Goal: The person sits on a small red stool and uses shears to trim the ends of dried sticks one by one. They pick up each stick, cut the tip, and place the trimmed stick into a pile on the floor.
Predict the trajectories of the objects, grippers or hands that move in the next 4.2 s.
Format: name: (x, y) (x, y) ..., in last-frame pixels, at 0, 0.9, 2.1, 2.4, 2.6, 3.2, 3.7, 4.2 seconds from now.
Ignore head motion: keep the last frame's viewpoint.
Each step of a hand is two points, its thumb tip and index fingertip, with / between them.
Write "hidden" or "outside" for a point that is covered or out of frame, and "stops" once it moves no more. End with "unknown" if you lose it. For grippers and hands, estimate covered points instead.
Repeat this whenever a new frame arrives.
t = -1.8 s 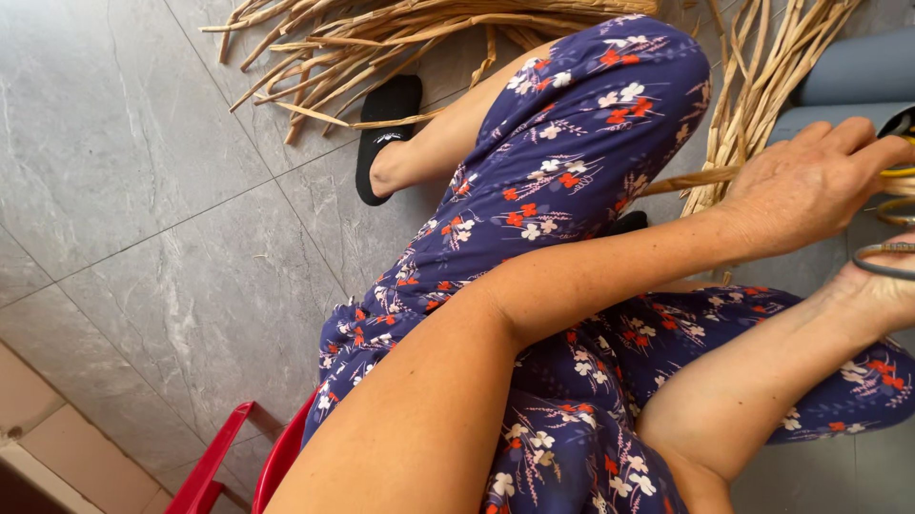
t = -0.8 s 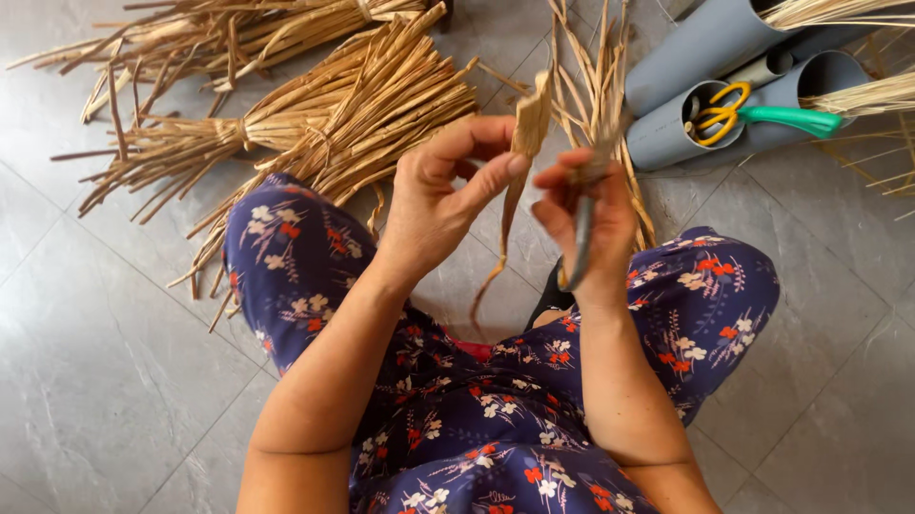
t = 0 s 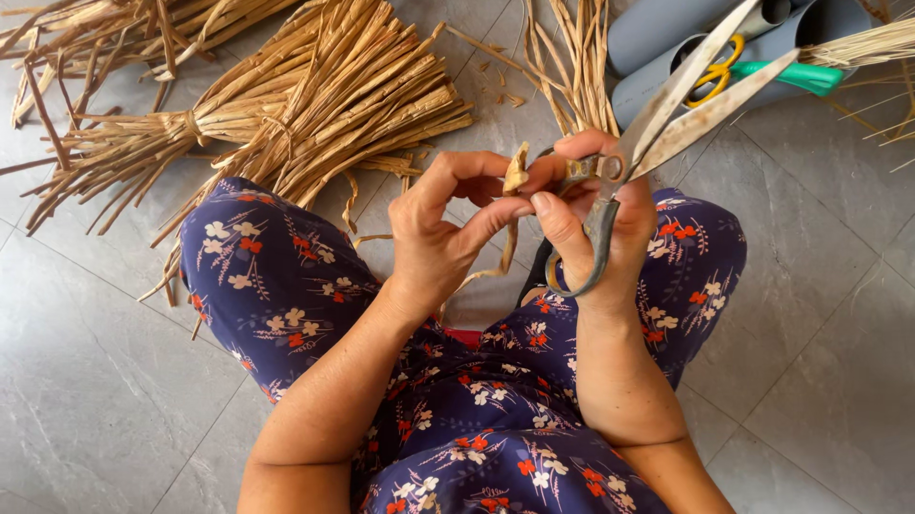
large metal shears: (618, 166) (643, 139) (605, 174) (604, 189) (584, 182) (608, 157) (512, 184) (503, 185)
dried stick: (510, 236) (535, 278) (528, 258) (529, 259) (518, 261) (511, 257) (490, 238) (489, 240)
left hand: (528, 203)/(504, 169) (519, 219)/(534, 209) (507, 206)/(507, 189) (507, 210)/(505, 200) (507, 204)/(501, 200) (505, 200)/(508, 186) (446, 159)/(448, 152) (442, 159)/(449, 150)
right hand: (539, 195)/(577, 149) (553, 187)/(586, 141) (517, 199)/(563, 158) (526, 208)/(561, 167) (524, 203)/(553, 167) (531, 190)/(565, 151) (475, 247)/(512, 161) (466, 251)/(501, 165)

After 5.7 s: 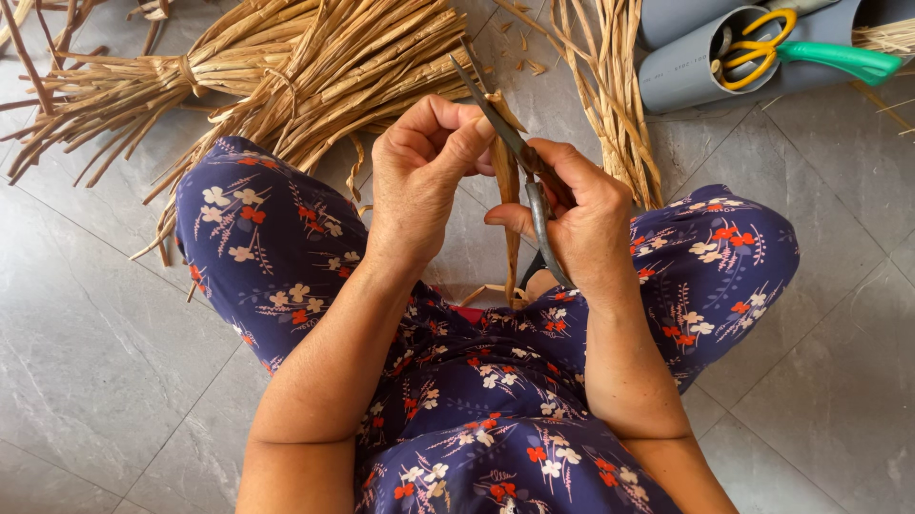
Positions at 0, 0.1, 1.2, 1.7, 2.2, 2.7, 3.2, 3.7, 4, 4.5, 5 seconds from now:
large metal shears: (525, 157) (525, 157) (855, 226) (780, 229) (649, 228) (630, 190) (723, 110) (690, 88) (620, 136) (657, 146) (648, 139)
dried stick: (512, 236) (512, 236) (643, 207) (714, 124) (609, 126) hidden hidden hidden hidden hidden hidden
dried stick: hidden hidden hidden hidden hidden hidden (473, 126) (547, 177) (525, 162) (543, 216) (540, 221)
left hand: (484, 124)/(482, 129) (483, 123)/(482, 128) (591, 226)/(599, 200) (405, 37)/outside (365, 70)/(344, 42) (356, 137)/(356, 118) (460, 140)/(458, 135) (502, 185)/(498, 169) (535, 171)/(510, 136) (537, 184)/(529, 153) (523, 180)/(526, 163)
right hand: (484, 217)/(522, 146) (484, 215)/(521, 147) (802, 190)/(845, 167) (800, 198)/(799, 181) (671, 200)/(647, 191) (630, 165)/(615, 156) (660, 111)/(698, 78) (584, 135)/(642, 97) (530, 165)/(590, 117) (552, 173)/(616, 124) (553, 173)/(605, 125)

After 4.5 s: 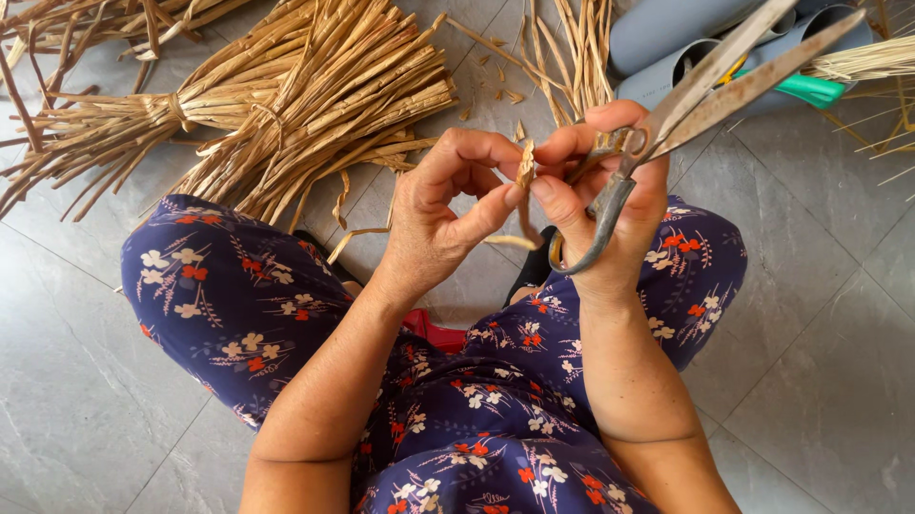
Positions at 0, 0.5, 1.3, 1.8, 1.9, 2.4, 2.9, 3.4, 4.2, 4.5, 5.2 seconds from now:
large metal shears: (636, 146) (628, 138) (511, 167) (510, 171) (510, 172) (511, 170) (507, 173) (498, 171) (585, 143) (702, 138) (731, 227)
dried stick: (526, 221) (524, 227) (499, 195) (495, 198) (495, 199) (496, 202) (496, 203) (490, 202) (511, 208) (539, 197) (694, 125)
left hand: (519, 189)/(509, 158) (504, 185)/(507, 169) (453, 148)/(455, 141) (448, 145)/(452, 140) (446, 143)/(452, 139) (454, 143)/(458, 142) (454, 142)/(456, 146) (443, 141)/(448, 142) (504, 178)/(502, 132) (536, 210)/(540, 190) (467, 144)/(460, 115)
right hand: (533, 178)/(594, 126) (534, 177)/(583, 126) (468, 233)/(515, 147) (469, 234)/(512, 152) (470, 231)/(513, 156) (467, 233)/(514, 154) (471, 229)/(511, 163) (473, 224)/(502, 163) (529, 173)/(555, 138) (613, 167)/(656, 132) (720, 189)/(744, 197)

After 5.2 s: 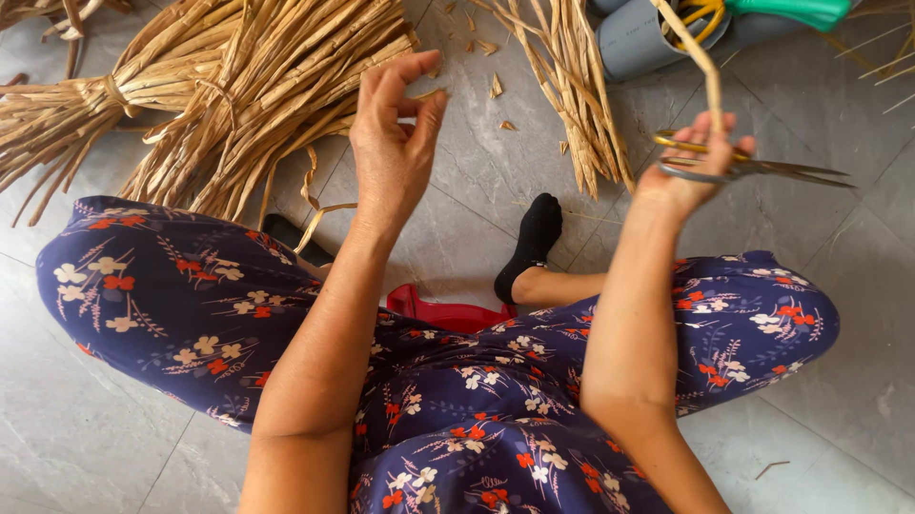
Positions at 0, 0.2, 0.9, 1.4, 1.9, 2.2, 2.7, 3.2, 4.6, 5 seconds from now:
large metal shears: (736, 163) (662, 174) (682, 135) (631, 103) (636, 132) (585, 159) (579, 152) (541, 155) (471, 171) (476, 171)
dried stick: (693, 50) (599, 88) hidden hidden hidden hidden hidden hidden hidden hidden
dried stick: hidden hidden hidden (443, 81) (518, 206) (502, 220) (508, 198) (477, 207) (462, 193) (466, 197)
left hand: (440, 94)/(427, 59) (380, 67)/(369, 39) (330, 114)/(326, 89) (435, 90)/(431, 86) (506, 210)/(504, 187) (503, 193)/(503, 177) (493, 185)/(496, 164) (459, 169)/(465, 154) (428, 146)/(431, 149) (437, 150)/(439, 156)
right hand: (725, 121)/(750, 129) (642, 144)/(668, 153) (634, 132)/(678, 124) (576, 134)/(607, 105) (553, 175)/(604, 122) (516, 188)/(560, 141) (506, 189)/(548, 139) (483, 206)/(523, 142) (443, 224)/(473, 161) (440, 226)/(476, 156)

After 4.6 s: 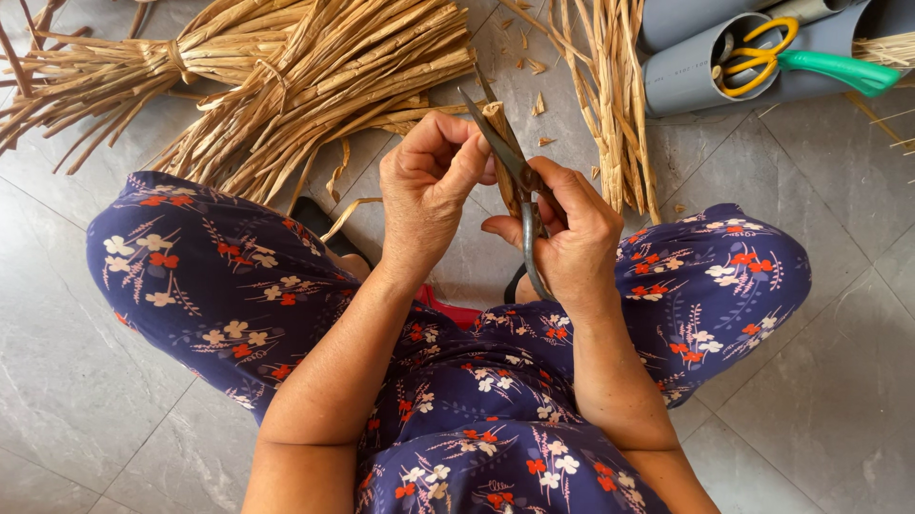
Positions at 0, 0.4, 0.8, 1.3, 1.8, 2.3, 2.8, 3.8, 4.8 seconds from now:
large metal shears: (520, 171) (525, 172) (515, 169) (547, 152) (654, 112) (660, 137) (680, 161) (629, 90) (608, 131)
dried stick: (508, 193) (511, 198) (503, 196) (496, 181) (638, 97) hidden hidden hidden hidden
dried stick: hidden hidden hidden hidden hidden hidden hidden (461, 92) (521, 179)
left hand: (481, 138)/(483, 142) (489, 144)/(489, 151) (479, 136)/(480, 142) (463, 134)/(462, 132) (587, 266)/(598, 254) (469, 152)/(466, 134) (343, 111)/(332, 84) (438, 99)/(437, 97) (549, 123)/(535, 71)
right hand: (481, 223)/(523, 162) (478, 224)/(528, 157) (476, 217)/(511, 160) (520, 183)/(518, 167) (624, 140)/(640, 109) (633, 152)/(661, 126) (633, 187)/(657, 140) (584, 123)/(614, 78) (536, 154)/(590, 101)

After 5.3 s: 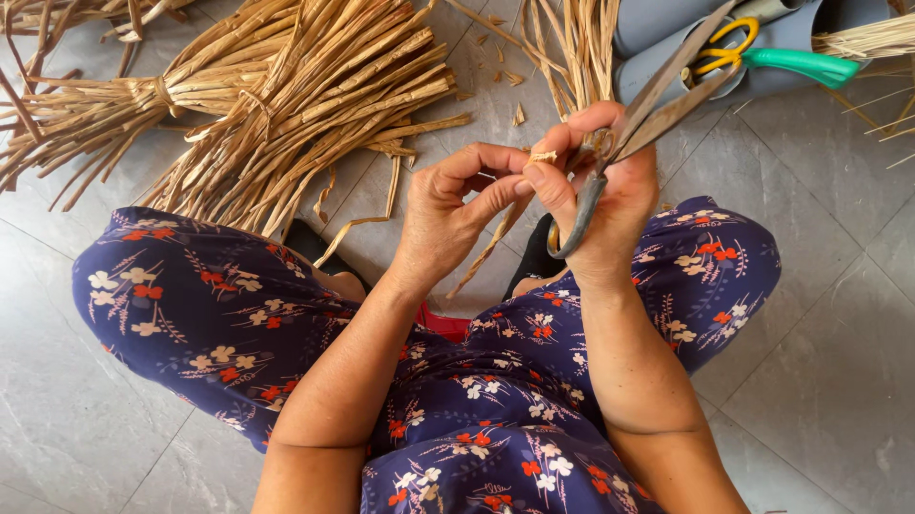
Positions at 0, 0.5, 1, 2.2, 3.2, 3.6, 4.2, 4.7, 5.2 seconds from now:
large metal shears: (606, 151) (522, 162) (510, 169) (492, 168) (630, 128) (661, 129) (636, 151) (594, 143) (764, 130)
dried stick: (508, 221) (493, 205) (492, 201) (477, 200) (557, 131) (640, 106) hidden hidden hidden
dried stick: hidden hidden hidden hidden hidden hidden hidden (397, 100) (594, 185)
left hand: (524, 184)/(525, 169) (467, 149)/(464, 132) (459, 146)/(457, 144) (448, 139)/(449, 141) (590, 280)/(602, 269) (524, 220)/(530, 207) (410, 125)/(407, 96) (411, 92)/(406, 87) (588, 190)/(590, 169)
right hand: (528, 168)/(574, 132) (484, 227)/(519, 140) (467, 223)/(507, 149) (459, 215)/(493, 158) (593, 183)/(591, 149) (648, 154)/(665, 130) (601, 167)/(625, 137) (557, 166)/(579, 129) (657, 154)/(711, 113)

